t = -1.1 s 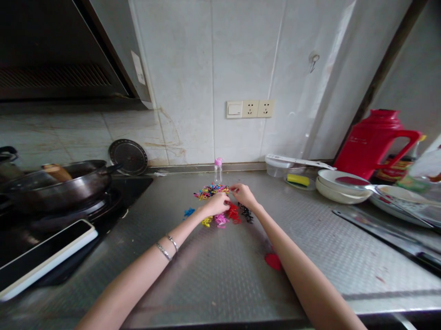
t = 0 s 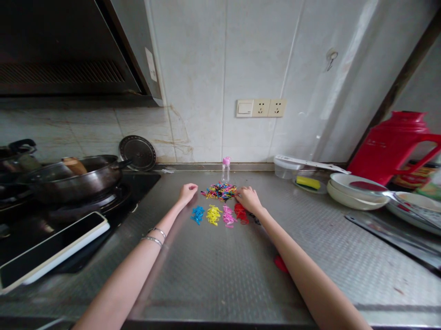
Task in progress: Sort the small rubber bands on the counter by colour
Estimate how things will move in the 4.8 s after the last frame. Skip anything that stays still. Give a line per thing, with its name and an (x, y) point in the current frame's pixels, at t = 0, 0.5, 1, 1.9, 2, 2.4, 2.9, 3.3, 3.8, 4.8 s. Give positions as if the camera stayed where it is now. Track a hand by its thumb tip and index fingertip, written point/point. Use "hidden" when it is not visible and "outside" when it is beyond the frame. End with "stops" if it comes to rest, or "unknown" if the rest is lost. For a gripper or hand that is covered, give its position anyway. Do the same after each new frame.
small black rubber band: hidden (236, 194) (237, 194) (246, 198) (247, 199) (249, 199) hidden hidden hidden hidden
left hand: (197, 188)/(198, 187) (196, 188)/(198, 187) (195, 191)/(198, 188) (195, 191)/(199, 189) (195, 191)/(199, 190) (197, 192)/(200, 189) (200, 193)/(203, 191) (200, 192)/(202, 193) (205, 189)/(206, 190) (212, 187)/(213, 188)
right hand: (236, 195)/(237, 197) (238, 196)/(237, 195) (238, 194)/(239, 195) (246, 198)/(243, 199) (248, 198)/(246, 199) (254, 197)/(251, 199) (255, 198)/(252, 200) (255, 199)/(253, 200) (258, 198)/(255, 199) (233, 192)/(231, 185)

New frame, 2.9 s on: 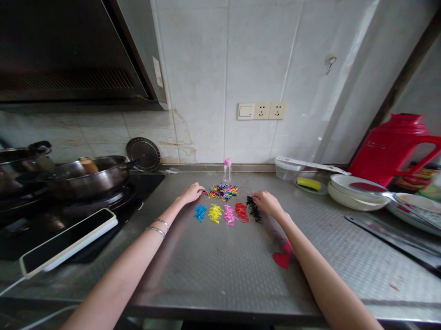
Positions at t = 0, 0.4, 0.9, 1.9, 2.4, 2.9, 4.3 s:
left hand: (202, 192)/(205, 191) (202, 192)/(204, 193) (207, 189)/(209, 190) (214, 186)/(215, 187) (217, 190)/(218, 191) (214, 193)/(215, 194) (217, 189)/(218, 189)
right hand: (255, 198)/(252, 199) (255, 198)/(253, 199) (259, 198)/(255, 198) (234, 192)/(232, 185) (223, 193)/(218, 187) (228, 189)/(222, 185) (250, 190)/(245, 188)

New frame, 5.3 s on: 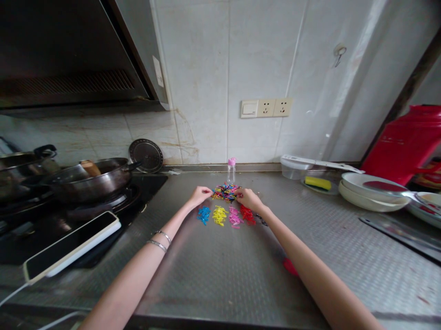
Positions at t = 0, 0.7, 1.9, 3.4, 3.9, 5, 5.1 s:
right hand: (240, 199)/(234, 196) (240, 193)/(235, 190) (240, 199)/(235, 196) (231, 201)/(223, 197) (231, 202)/(223, 199) (246, 192)/(241, 190) (247, 192)/(242, 190)

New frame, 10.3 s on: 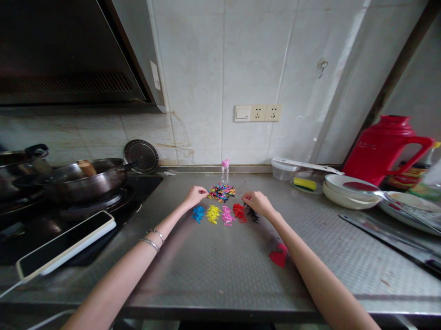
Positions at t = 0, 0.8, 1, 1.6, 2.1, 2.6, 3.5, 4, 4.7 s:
small black rubber band: hidden hidden hidden hidden (234, 193) (239, 191) (249, 199) hidden hidden
left hand: (210, 194)/(210, 195) (224, 199)/(226, 198) (204, 192)/(205, 193) (194, 196)/(195, 197) (194, 197)/(196, 198) (194, 198)/(196, 198) (195, 197)/(197, 198) (208, 199)/(209, 199) (208, 195)/(209, 196)
right hand: (243, 199)/(244, 201) (244, 199)/(245, 201) (245, 199)/(245, 201) (240, 196)/(239, 197) (235, 195)/(235, 196) (241, 191)/(241, 192) (253, 201)/(250, 201) (254, 201)/(252, 201) (256, 200)/(254, 200)

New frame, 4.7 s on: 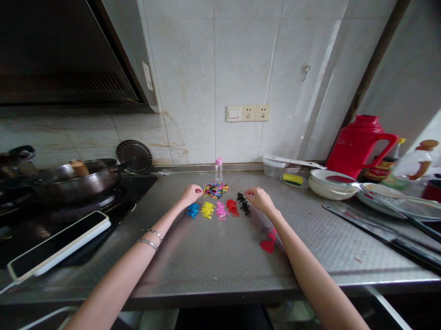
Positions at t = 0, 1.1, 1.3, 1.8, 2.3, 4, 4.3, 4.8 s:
small red rubber band: hidden hidden hidden hidden (207, 191) (231, 195) stops
left hand: (203, 192)/(203, 193) (192, 196)/(194, 196) (190, 196)/(193, 195) (189, 197)/(193, 196) (190, 198)/(193, 197) (200, 193)/(200, 198) (200, 192)/(200, 197) (200, 192)/(202, 193)
right hand: (248, 195)/(246, 195) (238, 194)/(234, 195) (228, 193)/(223, 193) (209, 195)/(207, 196) (210, 194)/(207, 194) (232, 198)/(229, 198) stops

